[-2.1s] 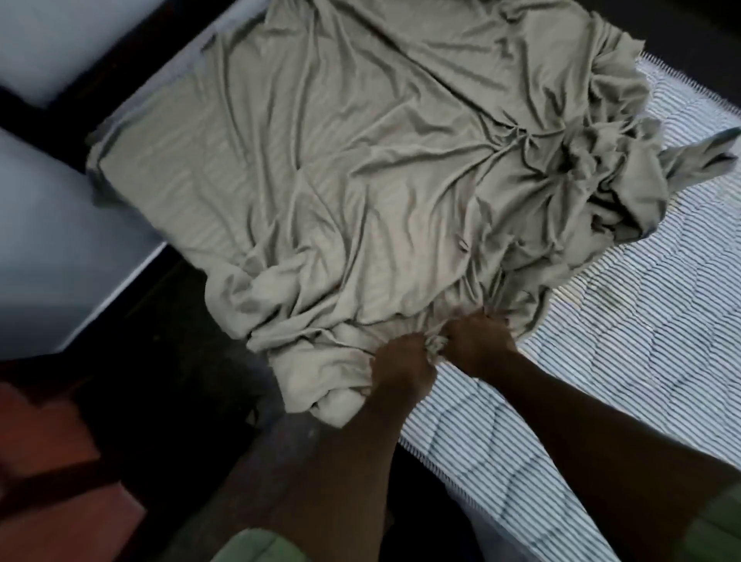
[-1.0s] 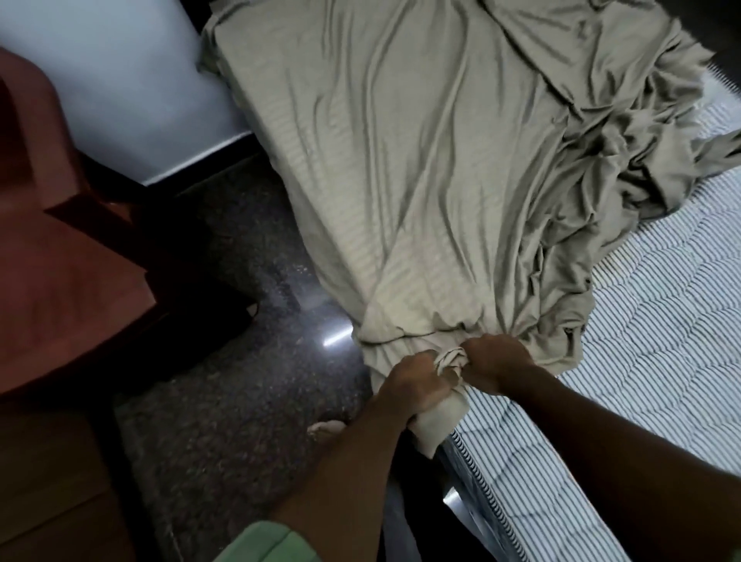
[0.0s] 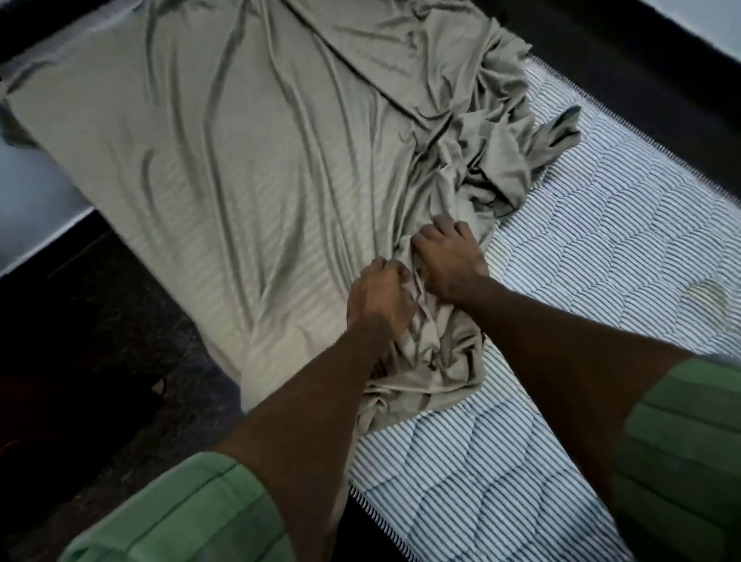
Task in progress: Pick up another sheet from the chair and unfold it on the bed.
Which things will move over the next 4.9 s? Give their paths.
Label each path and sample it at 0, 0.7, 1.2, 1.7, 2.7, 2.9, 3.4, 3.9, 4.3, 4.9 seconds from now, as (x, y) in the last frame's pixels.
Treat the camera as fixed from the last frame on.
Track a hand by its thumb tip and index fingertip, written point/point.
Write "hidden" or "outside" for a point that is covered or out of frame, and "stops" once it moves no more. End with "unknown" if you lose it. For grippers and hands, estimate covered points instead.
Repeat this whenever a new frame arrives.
olive-beige bed sheet: (301, 185) (329, 154) (352, 158) (388, 129) (446, 133) (451, 135) (474, 160) (475, 210) (480, 253) (461, 298)
left hand: (402, 290)/(404, 275) (452, 240)/(439, 225) (488, 250)/(482, 255) (523, 169)/(522, 170) (593, 184)/(574, 178) (608, 171)/(567, 185) (621, 249)/(608, 239) (589, 368)/(603, 323) (633, 414)/(608, 424) (510, 500)/(494, 476)
right hand: (424, 269)/(422, 248) (452, 203)/(454, 196) (499, 225)/(511, 198) (568, 141)/(586, 151) (611, 168)/(639, 175) (696, 168)/(727, 168) (631, 236)/(610, 252) (695, 345)/(696, 372) (690, 394)/(733, 393) (554, 503)/(539, 488)

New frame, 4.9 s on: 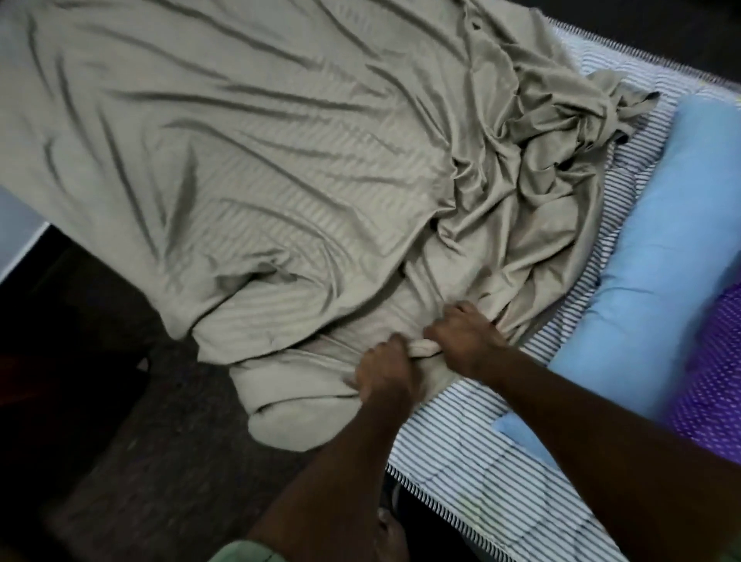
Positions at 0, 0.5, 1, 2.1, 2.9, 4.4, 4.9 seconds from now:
olive-beige bed sheet: (324, 185) (309, 197) (324, 218) (314, 176) (343, 150) (379, 163) (375, 171)
left hand: (409, 358)/(399, 345) (401, 427)/(374, 402) (443, 463)/(427, 450) (529, 207)/(529, 205) (560, 149)/(556, 131) (593, 207)/(584, 210) (588, 208)/(581, 220)
right hand: (446, 351)/(439, 345) (429, 435)/(409, 396) (460, 432)/(447, 411) (534, 194)/(531, 169) (579, 116)/(581, 73) (613, 153)/(610, 147) (599, 183)/(606, 171)

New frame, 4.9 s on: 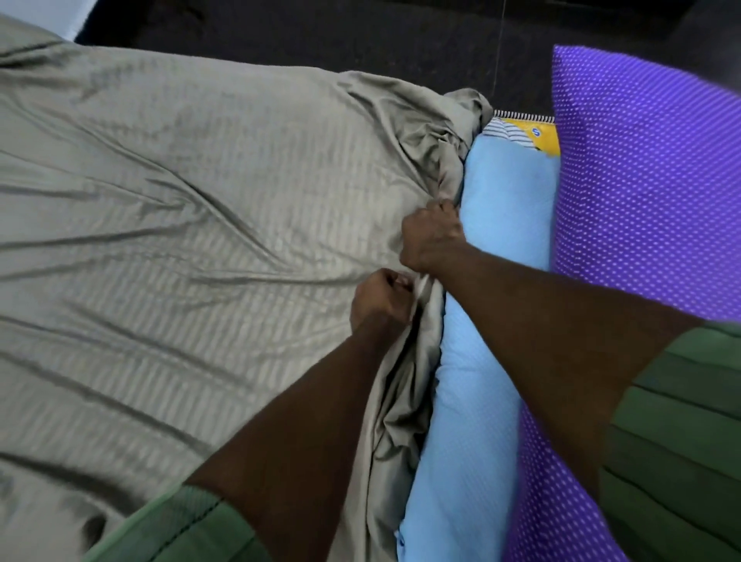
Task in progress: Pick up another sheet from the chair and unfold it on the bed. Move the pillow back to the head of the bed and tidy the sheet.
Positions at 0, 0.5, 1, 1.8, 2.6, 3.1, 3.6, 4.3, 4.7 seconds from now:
olive-beige bed sheet: (220, 267) (157, 266) (204, 243) (204, 243) (204, 243) (204, 243) (204, 243) outside (183, 512)
purple dotted pillow: (648, 243) (648, 243) (648, 243) (572, 337) (605, 362) (368, 297) (243, 258) (224, 311) (224, 311)
light blue pillow: (475, 359) (475, 359) (475, 359) (441, 281) hidden hidden (358, 492) (326, 368) (326, 368)
left hand: (402, 280)/(406, 287) (456, 276)/(454, 287) outside (554, 369)/(448, 319) (570, 359)/(494, 322) (204, 299)/(160, 264) (190, 388)/(179, 310) outside outside
right hand: (410, 246)/(416, 227) (460, 247)/(452, 237) outside (664, 367)/(680, 367) outside (538, 442)/(568, 283) (233, 389)/(308, 314) outside outside/(394, 537)

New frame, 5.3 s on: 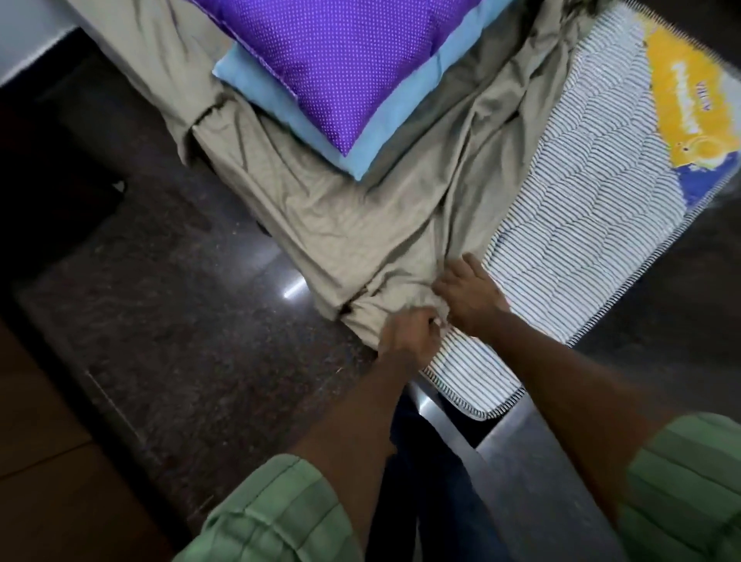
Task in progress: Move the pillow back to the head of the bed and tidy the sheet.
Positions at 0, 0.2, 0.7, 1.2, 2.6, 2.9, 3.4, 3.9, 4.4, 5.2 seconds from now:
olive-beige bed sheet: (359, 209) (390, 210) (410, 218) (417, 212) (458, 192) (454, 202) (479, 193) (504, 168) (517, 164) (515, 157)
left hand: (439, 325)/(436, 326) (456, 351)/(434, 313) (486, 336)/(468, 346) (570, 291)/(553, 276) (674, 161)/(653, 159) (709, 125)/(675, 116) (723, 100)/(694, 91) outside/(735, 76) outside outside/(725, 155)
right hand: (451, 308)/(440, 284) (468, 339)/(470, 323) (520, 344)/(510, 325) (570, 281)/(565, 253) (678, 155)/(676, 160) (670, 101)/(662, 57) (735, 77)/(735, 71) (739, 61)/outside outside outside

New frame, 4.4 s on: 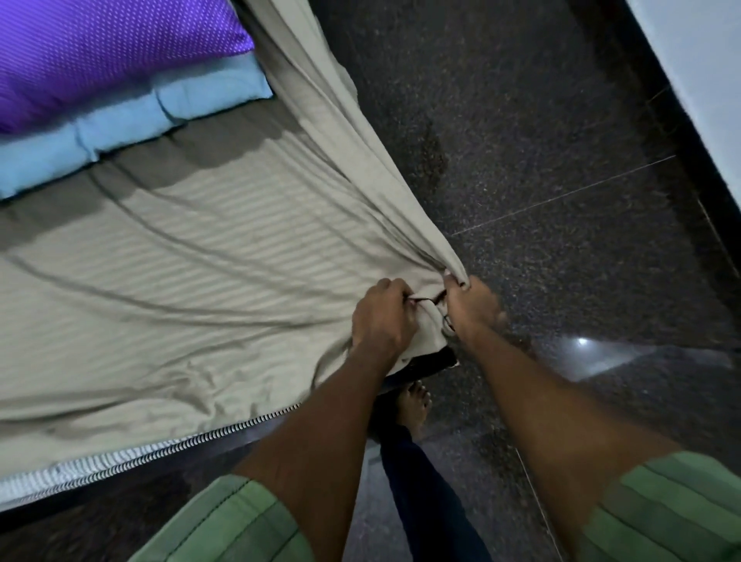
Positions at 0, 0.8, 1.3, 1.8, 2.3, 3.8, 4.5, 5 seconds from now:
olive-beige bed sheet: (208, 267) (172, 287) (139, 303) (123, 306) (143, 301) (134, 367) (3, 460) outside
left hand: (410, 302)/(408, 295) (322, 403)/(321, 369) (324, 367)/(300, 349) (300, 387)/(308, 368) (293, 373)/(297, 352) (188, 491)/(187, 478) (14, 539)/(16, 506) outside
right hand: (438, 272)/(452, 290) (389, 382)/(385, 365) (352, 394)/(367, 343) (387, 335)/(396, 318) (352, 347)/(349, 341) (274, 474)/(279, 450) (82, 560)/(65, 506) outside/(53, 546)

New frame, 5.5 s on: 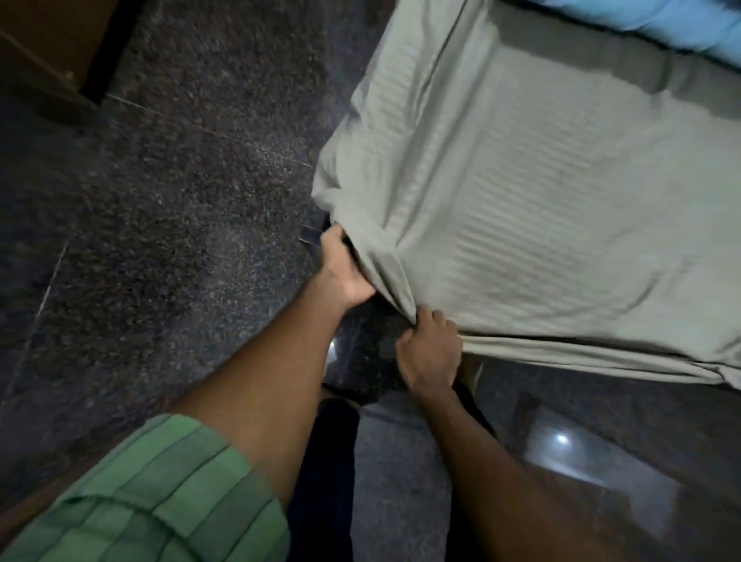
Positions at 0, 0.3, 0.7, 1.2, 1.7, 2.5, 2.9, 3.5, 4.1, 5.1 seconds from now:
olive-beige bed sheet: (533, 197) (508, 187) (466, 177) (467, 152) (514, 78) outside outside outside outside outside
left hand: (347, 214)/(380, 220) (282, 233)/(277, 233) (237, 235)/(217, 237) (292, 202)/(293, 202) (310, 150)/(303, 161) outside outside outside outside outside
right hand: (410, 338)/(417, 329) (393, 337)/(417, 313) (307, 283)/(306, 276) (352, 223)/(360, 215) (335, 156)/(348, 160) outside outside outside outside outside

